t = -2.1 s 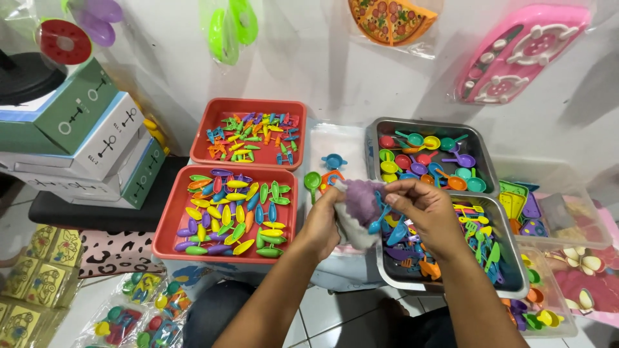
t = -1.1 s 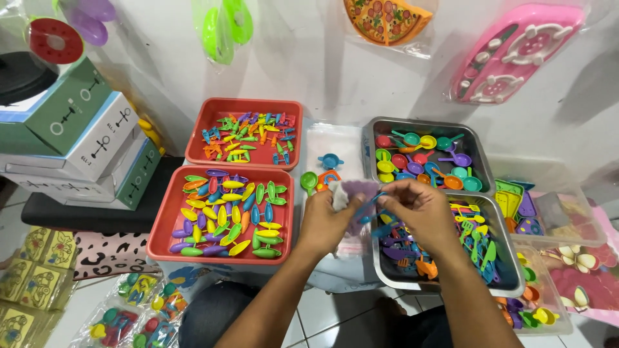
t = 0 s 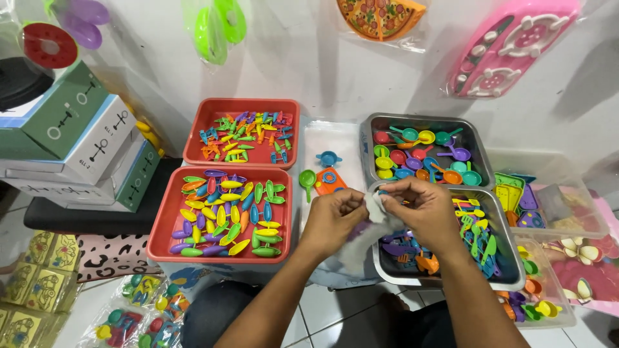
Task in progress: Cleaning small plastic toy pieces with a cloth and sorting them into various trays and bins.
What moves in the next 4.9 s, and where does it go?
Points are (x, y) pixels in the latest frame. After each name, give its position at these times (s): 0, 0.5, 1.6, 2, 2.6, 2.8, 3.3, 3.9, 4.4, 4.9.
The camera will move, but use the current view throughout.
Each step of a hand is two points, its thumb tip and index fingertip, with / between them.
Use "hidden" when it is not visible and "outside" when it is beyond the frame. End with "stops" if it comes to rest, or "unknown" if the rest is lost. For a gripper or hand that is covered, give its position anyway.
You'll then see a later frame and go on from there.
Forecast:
purple and grey cloth: (372, 220) (377, 217) (356, 210) (367, 214) (359, 205) (359, 209) (283, 175) (321, 187) (363, 212) (394, 182)
blue toy cutlery set: hidden hidden (392, 195) (383, 175) (378, 181) (376, 183) (372, 189) (337, 194) (310, 198) (310, 198)
left hand: (369, 213)/(372, 207) (368, 211)/(372, 210) (337, 182)/(362, 183) (369, 196)/(368, 198) (356, 197)/(353, 193) (355, 196)/(355, 189) (232, 167)/(270, 157) (318, 171)/(318, 181) (347, 202)/(345, 202) (292, 169)/(289, 161)
right hand: (383, 200)/(383, 190) (390, 196)/(386, 187) (405, 178)/(412, 171) (383, 187)/(389, 181) (382, 194)/(387, 182) (378, 202)/(384, 184) (384, 177)/(385, 166) (326, 192)/(339, 167) (376, 216)/(367, 192) (416, 176)/(409, 165)

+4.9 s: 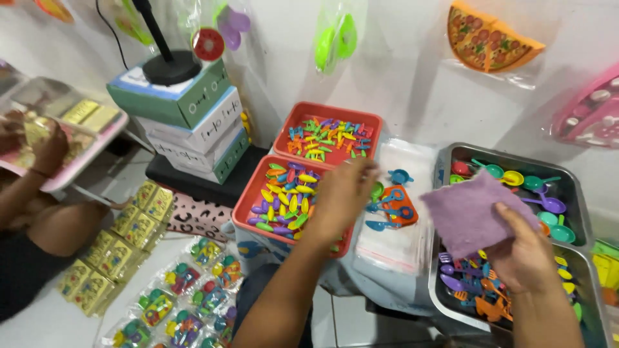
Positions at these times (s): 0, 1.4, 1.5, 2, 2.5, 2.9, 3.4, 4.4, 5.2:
purple and grey cloth: (474, 213) (491, 212) (489, 212) (491, 216) (492, 207) (442, 216) (446, 231) (446, 239) (448, 231)
small green toy piece: hidden hidden hidden hidden (454, 197) (445, 204) (434, 213) hidden (439, 223)
left hand: (374, 176)/(372, 168) (345, 130)/(346, 127) (342, 127)/(346, 123) (336, 116)/(339, 103) (431, 201)/(449, 183) (437, 214)/(447, 199) (433, 222)/(440, 213) (430, 232)/(440, 217) (439, 233)/(443, 214)
right hand: (503, 211)/(495, 198) (510, 211)/(505, 202) (511, 211)/(507, 203) (510, 213)/(504, 202) (510, 210)/(515, 194) (451, 228)/(457, 204) (442, 230)/(446, 221) (453, 238)/(453, 224) (470, 210)/(461, 242)

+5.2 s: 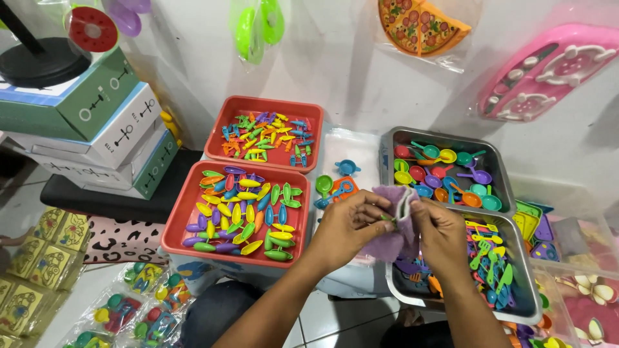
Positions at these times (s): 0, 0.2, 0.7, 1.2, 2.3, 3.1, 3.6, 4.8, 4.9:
purple and grey cloth: (395, 224) (420, 212) (395, 229) (400, 229) (433, 199) (429, 197) (431, 201) stops
small green toy piece: (386, 218) (389, 206) (397, 196) (409, 198) hidden (348, 189) stops
small yellow toy piece: hidden hidden hidden hidden hidden hidden hidden (250, 199) (283, 199)
left hand: (386, 228)/(389, 208) (383, 218)/(380, 198) (384, 217)/(389, 201) (382, 214)/(391, 197) (353, 189)/(359, 191) (240, 214)/(240, 200) (242, 216)/(227, 211) (254, 210)/(245, 198) (294, 207)/(294, 200)
right hand: (413, 201)/(408, 234) (420, 200)/(408, 221) (404, 211)/(404, 199) (411, 213)/(411, 200) (456, 186)/(448, 180) (456, 186)/(449, 175) (457, 188)/(449, 177) stops

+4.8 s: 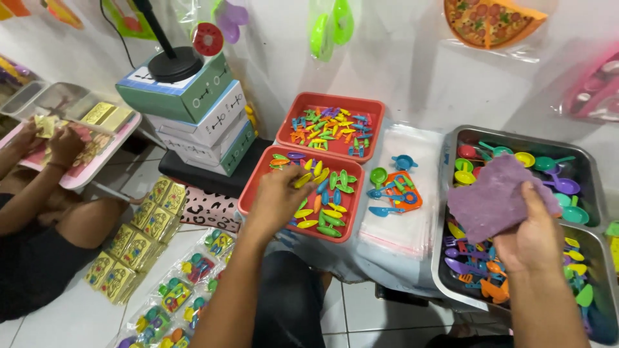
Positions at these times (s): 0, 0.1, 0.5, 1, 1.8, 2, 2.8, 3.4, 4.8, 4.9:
purple and grey cloth: (498, 197) (497, 199) (443, 195) (435, 210) (437, 218) (441, 214) (448, 216) (475, 211) (441, 212) (444, 209)
small yellow toy piece: (309, 178) (337, 180) (428, 183) (424, 218) hidden hidden hidden (423, 188) (434, 210) (435, 208)
left hand: (312, 187)/(305, 177) (347, 188)/(348, 182) (438, 189)/(432, 180) (430, 203)/(430, 197) (422, 214)/(439, 198) (418, 213)/(439, 194) (431, 210)/(432, 190) (417, 197)/(411, 179) (427, 216)/(437, 188) (430, 214)/(434, 186)
right hand: (529, 189)/(522, 178) (527, 189)/(518, 180) (524, 202)/(461, 192) (438, 205)/(432, 197) (445, 209)/(432, 199) (450, 205)/(441, 198) (449, 203)/(444, 197) (518, 190)/(487, 185) (451, 199)/(436, 197) (453, 194)/(438, 209)

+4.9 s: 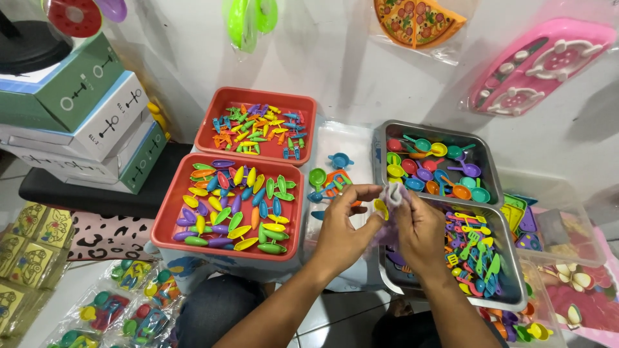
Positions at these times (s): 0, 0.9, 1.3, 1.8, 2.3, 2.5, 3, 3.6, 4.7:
purple and grey cloth: (392, 211) (408, 203) (433, 194) (444, 193) (377, 136) stops
small yellow toy piece: (381, 209) (381, 185) (355, 180) (361, 182) stops
clear plastic bag: hidden hidden hidden hidden (339, 207) (339, 207) (341, 221) (335, 225) (326, 223)
left hand: (379, 217)/(381, 188) (378, 196)/(378, 186) (341, 174)/(344, 173) (351, 220)/(348, 204) (330, 249)/(326, 239) (332, 249)/(326, 237) (332, 234)/(336, 232) (334, 250)/(336, 209) (288, 193)/(295, 186)
right hand: (402, 196)/(387, 211) (433, 186)/(410, 196) (455, 182)/(446, 180) (459, 186)/(466, 173) (376, 157)/(403, 130) (329, 213)/(330, 199) (342, 210)/(346, 202) (351, 228)/(348, 226) (345, 195)/(340, 178)

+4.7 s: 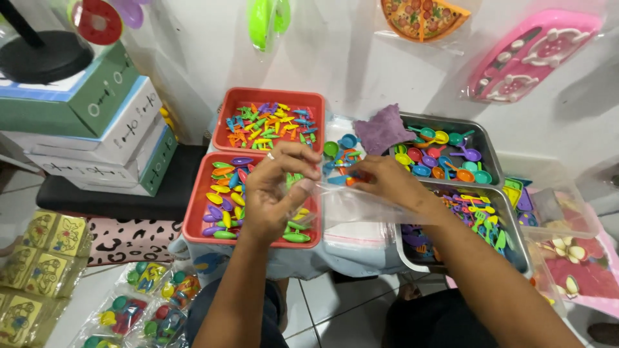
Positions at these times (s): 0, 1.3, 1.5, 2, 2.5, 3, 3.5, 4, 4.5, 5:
orange toy stove: (354, 172) (354, 172) (354, 172) (354, 172) (354, 168) (379, 154) (381, 167) (367, 186) (392, 194) (410, 187)
clear plastic bag: (363, 205) (422, 281) (359, 182) (353, 220) (332, 235) (337, 251) (353, 253) (367, 252) (370, 241) (373, 233)
left hand: (312, 185)/(318, 178) (340, 207)/(347, 194) (297, 161)/(278, 128) (327, 170)/(336, 165) (321, 172)/(330, 166) (325, 179)/(331, 174) (334, 182)/(345, 172) (358, 188)/(360, 186) (362, 200)/(373, 191) (372, 214)/(381, 200)
right hand: (353, 188)/(348, 173) (386, 239)/(380, 235) (384, 197)/(380, 183) (378, 189)/(390, 172) (345, 190)/(367, 153) (396, 176)/(383, 136) (386, 200)/(419, 148) (373, 212)/(367, 183) (397, 194)/(402, 174) (419, 193)/(426, 169)

